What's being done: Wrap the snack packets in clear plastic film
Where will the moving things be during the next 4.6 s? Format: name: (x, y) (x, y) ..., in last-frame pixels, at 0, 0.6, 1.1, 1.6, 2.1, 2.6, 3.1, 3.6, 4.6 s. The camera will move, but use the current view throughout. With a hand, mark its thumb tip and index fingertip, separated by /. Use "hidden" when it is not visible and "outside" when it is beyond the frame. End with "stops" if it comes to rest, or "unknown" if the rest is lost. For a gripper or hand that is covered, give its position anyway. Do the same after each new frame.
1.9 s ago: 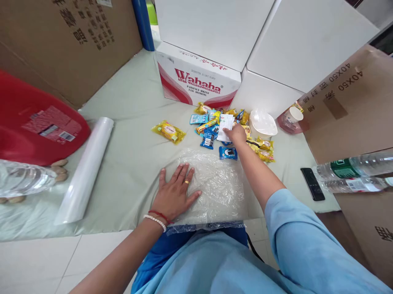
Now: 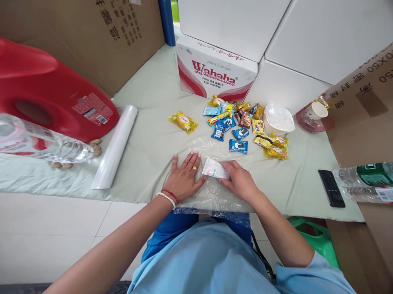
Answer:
white snack packet: (216, 169) (216, 168) (212, 172) (211, 174) (226, 167) (211, 171) stops
left hand: (205, 174)/(203, 155) (203, 173)/(202, 156) (197, 171)/(201, 155) (198, 170)/(202, 153) (195, 174)/(196, 159) stops
right hand: (222, 179)/(220, 164) (225, 177)/(222, 164) (220, 182)/(216, 165) (218, 182)/(215, 166) (228, 177)/(228, 161) (216, 181)/(219, 168) (217, 182)/(216, 171) (213, 183)/(213, 167) (212, 182)/(216, 169)

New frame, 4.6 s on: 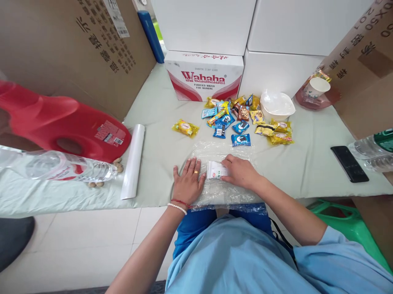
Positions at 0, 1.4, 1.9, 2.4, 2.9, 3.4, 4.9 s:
white snack packet: (218, 171) (217, 170) (224, 169) (219, 168) (218, 168) (220, 169) (231, 168)
clear plastic film sheet: (220, 181) (220, 181) (220, 181) (220, 181) (220, 181) (220, 181) (223, 159)
left hand: (204, 173)/(200, 160) (197, 176)/(196, 164) (197, 207)/(204, 195) (194, 203)/(203, 191) (196, 203)/(205, 189) (197, 203)/(203, 192) (222, 172)/(225, 167)
right hand: (221, 178)/(223, 166) (223, 176)/(218, 164) (257, 204)/(252, 195) (227, 176)/(223, 163) (226, 174)/(225, 165) (229, 176)/(223, 161) (223, 148)/(223, 142)

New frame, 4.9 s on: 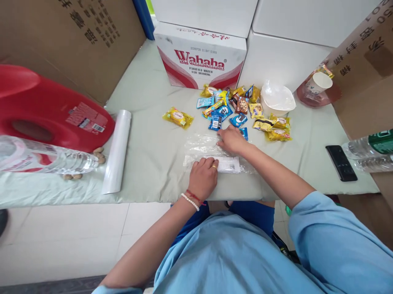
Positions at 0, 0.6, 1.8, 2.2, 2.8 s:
white snack packet: (226, 165) (214, 163) (221, 164) (219, 161) (216, 159)
clear plastic film sheet: (218, 155) (220, 165) (224, 164) (220, 161) (216, 159)
left hand: (216, 169)/(220, 163) (210, 174)/(214, 176) (221, 178)/(222, 164) (222, 174)/(226, 165) (213, 160)/(207, 155)
right hand: (218, 143)/(218, 137) (222, 173)/(211, 168) (244, 165)/(246, 163) (232, 161)/(232, 163) (223, 169)/(218, 162)

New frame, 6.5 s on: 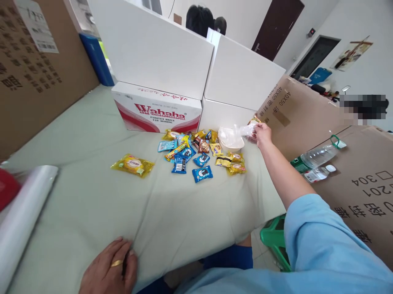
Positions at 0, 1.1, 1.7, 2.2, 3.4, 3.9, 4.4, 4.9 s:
white snack packet: (247, 131) (216, 148) stops
clear plastic film sheet: (247, 131) (216, 148) stops
clear plastic film sheet: hidden (182, 236) (178, 222) (186, 216) (195, 205) (203, 202) (190, 203) (193, 205)
left hand: (133, 253)/(135, 243) (176, 219)/(175, 226) (143, 217)/(140, 221) (154, 217)/(153, 222) (162, 195)/(161, 194) (163, 198)/(160, 198) (161, 196)/(158, 196) (156, 198)/(145, 190)
right hand: (251, 124)/(254, 126) (195, 222)/(193, 209) (213, 208)/(216, 205) (209, 195)/(209, 193) (220, 228)/(212, 231) (232, 183)/(228, 177) (209, 216)/(208, 217) (171, 252)/(168, 249)

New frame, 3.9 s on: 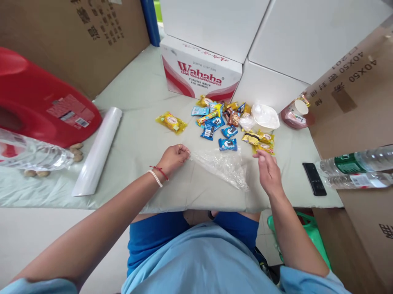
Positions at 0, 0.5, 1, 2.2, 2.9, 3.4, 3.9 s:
clear plastic film sheet: (224, 167) (213, 164) (214, 169) (215, 177) (203, 182) stops
blue snack packet: (228, 145) (228, 145) (228, 145) (228, 145) (228, 145) (233, 147) (241, 145)
left hand: (191, 154)/(188, 154) (189, 153)/(187, 152) (187, 150)/(179, 142) (209, 171)/(204, 155) (196, 170)/(188, 152) (201, 172)/(194, 153) (201, 172)/(194, 154)
right hand: (258, 158)/(254, 152) (228, 180)/(227, 181) (192, 197)/(190, 195) (258, 188)/(259, 187) (244, 165)/(243, 157) (238, 154)/(236, 144) (244, 149)/(242, 143)

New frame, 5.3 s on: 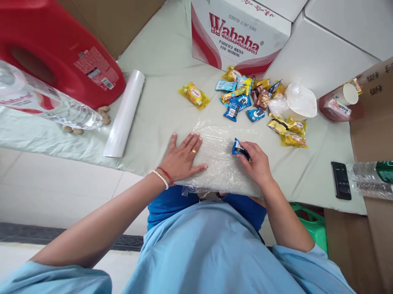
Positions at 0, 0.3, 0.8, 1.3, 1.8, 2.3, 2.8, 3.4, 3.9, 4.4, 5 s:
clear plastic film sheet: (221, 160) (221, 160) (221, 160) (221, 160) (221, 160) (221, 160) (221, 160) (221, 160) (240, 147) (230, 147) (234, 149)
blue snack packet: (240, 149) (224, 156) (224, 155) (224, 155) (224, 155) (224, 155) (224, 155) (224, 155) hidden hidden hidden
blue snack packet with barcode: (232, 112) (232, 112) (234, 104) (231, 144) (224, 153) (228, 151) (224, 153) (226, 153) (226, 153) (226, 153) (231, 155)
right hand: (238, 153)/(236, 142) (223, 160)/(219, 149) (226, 107)/(241, 106) (234, 153)/(227, 137) (225, 160)/(221, 145) (227, 158)/(226, 143) (225, 162)/(223, 144) (240, 197)/(240, 177) (258, 167)/(251, 167) (262, 140)/(259, 135) (234, 131)/(232, 131)

